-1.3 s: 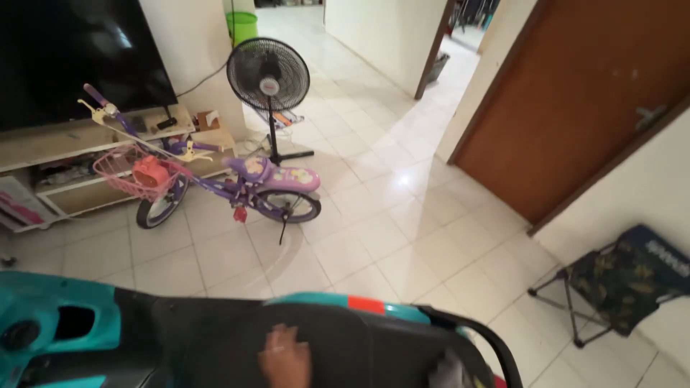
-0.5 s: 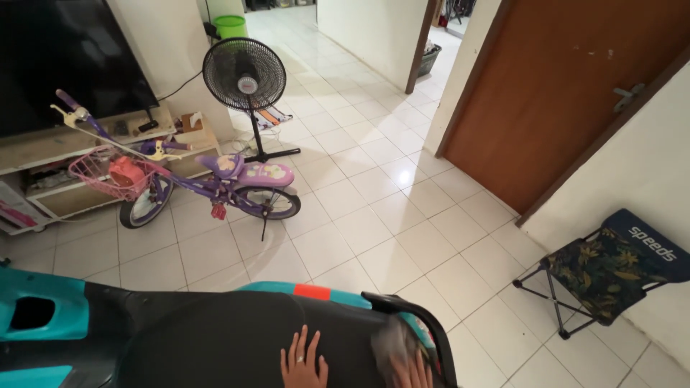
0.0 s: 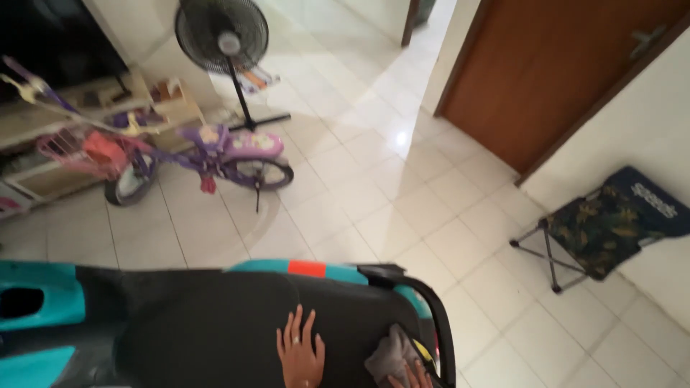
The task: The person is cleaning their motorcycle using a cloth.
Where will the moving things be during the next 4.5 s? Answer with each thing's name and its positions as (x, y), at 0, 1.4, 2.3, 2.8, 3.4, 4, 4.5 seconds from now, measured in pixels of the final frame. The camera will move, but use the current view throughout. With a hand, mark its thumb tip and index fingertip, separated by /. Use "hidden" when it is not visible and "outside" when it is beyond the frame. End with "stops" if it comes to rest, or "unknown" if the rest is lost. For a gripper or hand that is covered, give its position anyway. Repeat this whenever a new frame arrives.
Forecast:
grey and yellow cleaning cloth: (397, 357) (370, 268) (433, 370) outside outside outside outside
left hand: (316, 335)/(311, 311) (311, 336)/(307, 312) (307, 334)/(303, 311) (310, 338)/(305, 314) outside outside outside
right hand: (390, 356)/(386, 341) (373, 278)/(366, 261) outside outside outside outside outside

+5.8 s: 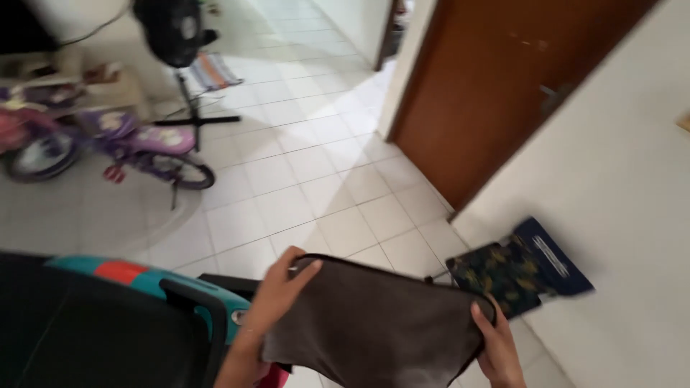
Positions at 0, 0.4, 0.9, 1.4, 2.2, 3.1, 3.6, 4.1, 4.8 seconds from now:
grey and yellow cleaning cloth: (377, 323) (390, 287) (356, 233) (287, 175) (256, 119) (153, 166) (58, 191) (36, 296) (45, 350)
left hand: (320, 266)/(311, 265) (311, 270)/(317, 261) (352, 204)/(352, 188) (281, 198)/(262, 168) (236, 113)/(229, 105) (130, 158)/(124, 160) (119, 278)/(108, 294) (178, 345)/(180, 365) (182, 348)/(184, 368)
right hand: (465, 297)/(462, 293) (450, 298)/(436, 295) (369, 201)/(363, 195) (303, 156)/(295, 149) (273, 108)/(262, 104) (160, 159)/(147, 170) (39, 183)/(37, 193) (59, 274)/(21, 290) (83, 324)/(58, 351)

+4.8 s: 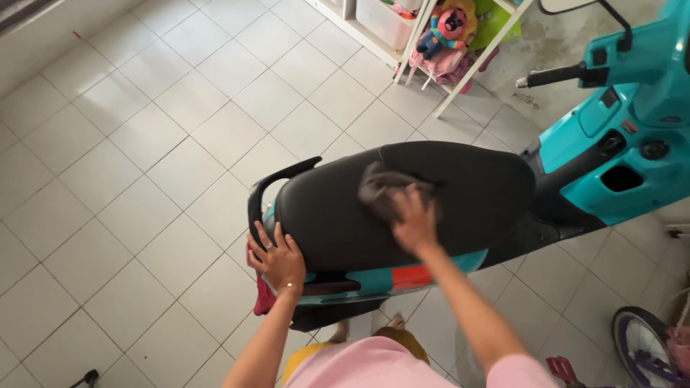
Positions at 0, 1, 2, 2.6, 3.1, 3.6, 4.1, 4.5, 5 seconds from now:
grey and yellow cleaning cloth: (390, 192) (321, 206) (257, 207) (388, 255) (441, 223) (531, 188) (534, 213) (527, 221) (671, 277)
left hand: (287, 236)/(276, 224) (280, 243)/(262, 226) (285, 252)/(253, 242) (312, 254)/(296, 237) (391, 235)/(388, 213) (471, 206)/(468, 188) (503, 195)/(496, 175) (509, 198)/(501, 178) (499, 201)/(493, 179)
right hand: (386, 218)/(381, 195) (325, 246)/(317, 222) (263, 239)/(251, 221) (407, 289)/(387, 268) (433, 251)/(431, 218) (532, 217)/(520, 189) (537, 243)/(525, 213) (532, 250)/(527, 225) outside/(675, 277)

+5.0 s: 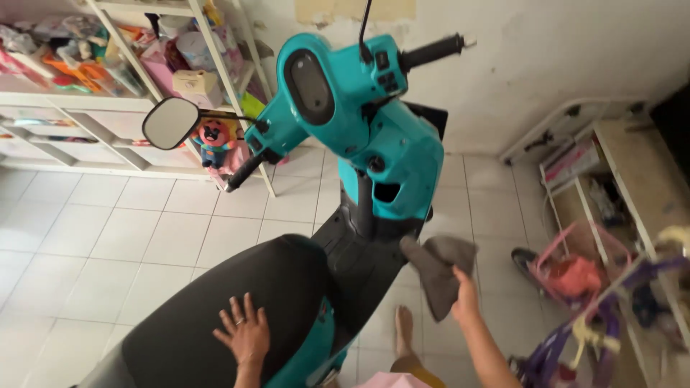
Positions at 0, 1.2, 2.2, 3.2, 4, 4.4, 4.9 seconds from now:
grey and yellow cleaning cloth: (440, 269) (409, 122) (442, 39) (361, 28) (367, 32) (367, 31) (382, 26)
left hand: (260, 308)/(243, 292) (364, 174)/(361, 154) (405, 37)/(400, 16) (393, 59)/(383, 44) stops
right hand: (454, 266)/(446, 264) (408, 144)/(395, 125) (454, 30)/(441, 28) (365, 31)/(349, 27) (377, 35)/(368, 36) (381, 32)/(360, 31) (398, 26)/(382, 29)

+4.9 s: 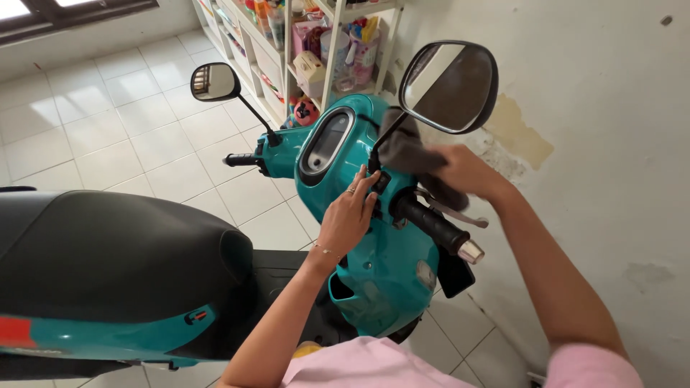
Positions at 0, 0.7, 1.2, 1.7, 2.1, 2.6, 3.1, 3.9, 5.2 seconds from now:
grey and yellow cleaning cloth: (414, 155) (412, 179) (414, 182) (403, 193) (274, 172) (343, 106) (338, 131) (320, 118) (347, 141)
left hand: (373, 195)/(377, 173) (367, 201)/(368, 179) (366, 210)/(369, 178) (358, 232)/(361, 207) (293, 187)/(298, 187) (353, 124)/(355, 111) (343, 154)/(350, 141) (328, 138)/(332, 125) (358, 165)/(364, 148)
right hand: (428, 169)/(414, 158) (416, 207)/(389, 176) (407, 213)/(386, 177) (387, 237)/(368, 200) (386, 195)/(387, 173) (411, 191)/(422, 210) (407, 185)/(419, 213) (414, 187)/(422, 216) (420, 197)/(423, 225)

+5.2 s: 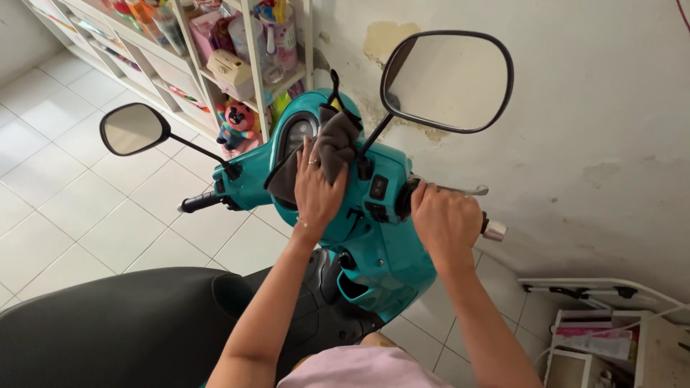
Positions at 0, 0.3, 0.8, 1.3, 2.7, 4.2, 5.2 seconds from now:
grey and yellow cleaning cloth: (323, 149) (338, 213) (362, 236) (367, 235) (388, 259) (352, 305) (334, 273)
left hand: (345, 171)/(343, 151) (371, 240)/(345, 214) (389, 253)/(381, 234) (399, 246)/(388, 226) (406, 282)/(402, 250) (351, 312)/(349, 306) (340, 272)/(328, 263)

